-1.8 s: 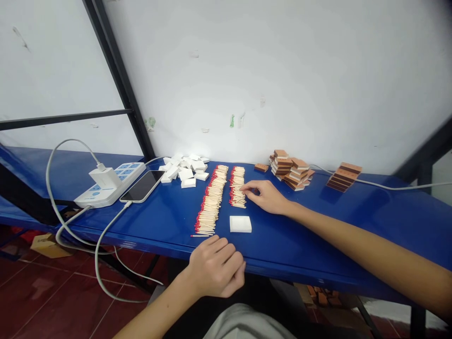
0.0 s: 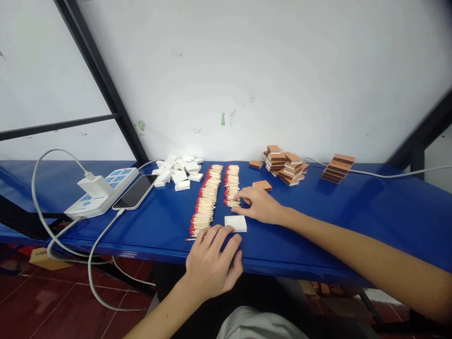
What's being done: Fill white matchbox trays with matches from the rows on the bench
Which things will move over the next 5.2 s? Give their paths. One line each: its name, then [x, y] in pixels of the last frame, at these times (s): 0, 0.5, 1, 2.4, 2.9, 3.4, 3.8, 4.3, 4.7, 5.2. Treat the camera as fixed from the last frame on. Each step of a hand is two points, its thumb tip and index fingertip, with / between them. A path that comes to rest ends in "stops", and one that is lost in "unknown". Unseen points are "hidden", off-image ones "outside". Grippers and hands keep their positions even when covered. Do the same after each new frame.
right hand: [232, 209]/[234, 203] [238, 205]/[235, 206] [237, 207]/[235, 209] [238, 208]/[238, 211] [237, 207]/[238, 211] [238, 209]/[239, 213] [238, 206]/[236, 209] stops

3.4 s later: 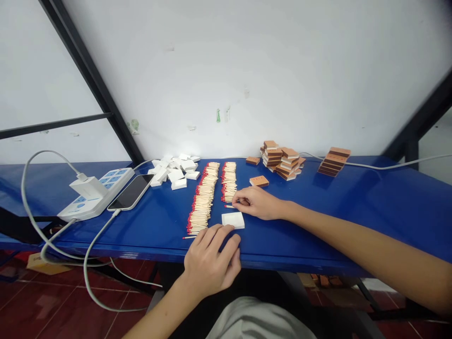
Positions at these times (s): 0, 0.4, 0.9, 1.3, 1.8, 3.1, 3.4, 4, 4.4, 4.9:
right hand: [235, 206]/[236, 210] [235, 202]/[233, 205] [236, 203]/[226, 204] [236, 203]/[227, 205] [236, 203]/[230, 205] [236, 202]/[227, 202] [235, 203]/[229, 204] [236, 202]/[232, 206] [235, 202]/[233, 207] [235, 203]/[227, 201]

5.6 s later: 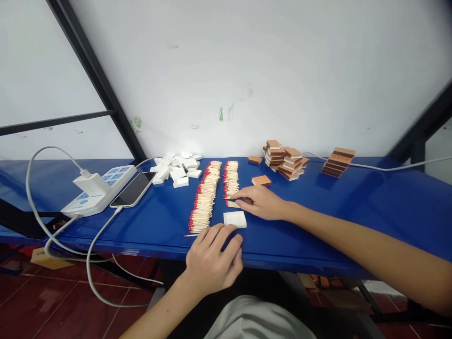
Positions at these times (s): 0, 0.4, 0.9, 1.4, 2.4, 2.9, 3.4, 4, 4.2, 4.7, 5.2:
right hand: [237, 202]/[230, 201] [237, 203]/[228, 200] [238, 201]/[233, 205] [237, 203]/[228, 201] [245, 200]/[236, 200] [245, 202]/[240, 203] [245, 203]/[239, 204] [240, 202]/[233, 202] [237, 203]/[232, 204] [238, 201]/[230, 200] [238, 201]/[230, 200]

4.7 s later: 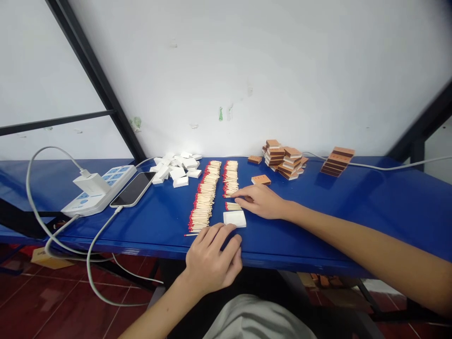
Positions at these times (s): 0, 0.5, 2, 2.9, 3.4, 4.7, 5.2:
right hand: [237, 201]/[230, 200] [238, 201]/[230, 200] [237, 203]/[230, 203] [232, 211]/[229, 201] [232, 209]/[229, 204] [242, 205]/[241, 207] [250, 204]/[245, 205]

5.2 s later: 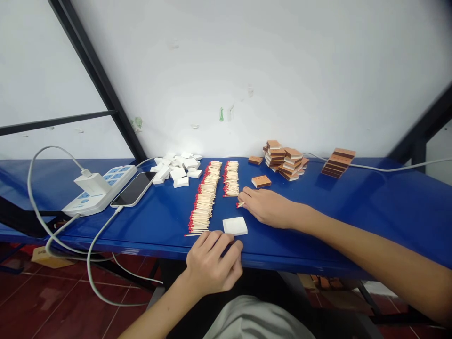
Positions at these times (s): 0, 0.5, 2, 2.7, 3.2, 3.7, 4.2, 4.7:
small bunch of red-tipped matches: [241, 204] [238, 207] [236, 230] [239, 234] [243, 233] [240, 235] stops
single red-tipped match: hidden [237, 210] hidden [241, 209] [243, 211] [242, 214] [240, 228] hidden
left hand: [235, 252]/[241, 246] [235, 253]/[241, 248] [233, 241]/[236, 229] [233, 242]/[237, 229] [233, 241]/[239, 233] [235, 241]/[237, 232] stops
right hand: [251, 204]/[245, 206] [241, 206]/[243, 210] [236, 229]/[237, 231] [248, 230]/[240, 238] [247, 209]/[246, 211] [248, 213]/[248, 215] [248, 226]/[246, 229] [245, 233]/[247, 234]

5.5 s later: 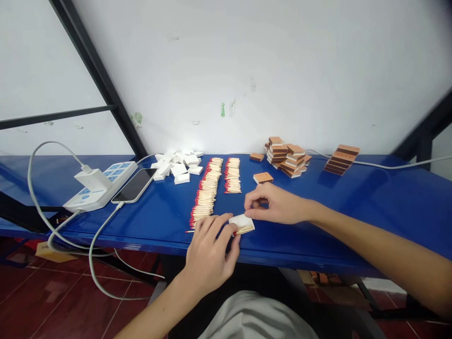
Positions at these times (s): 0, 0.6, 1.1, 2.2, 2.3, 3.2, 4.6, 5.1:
white matchbox tray: [242, 224] [245, 226] [245, 228] stops
right hand: [246, 216]/[251, 219] [242, 199]/[236, 192] [242, 201]/[234, 196] [242, 200]/[238, 200] [238, 200]/[237, 201] [235, 199]/[236, 201] [241, 197]/[232, 196] [242, 200]/[233, 200]

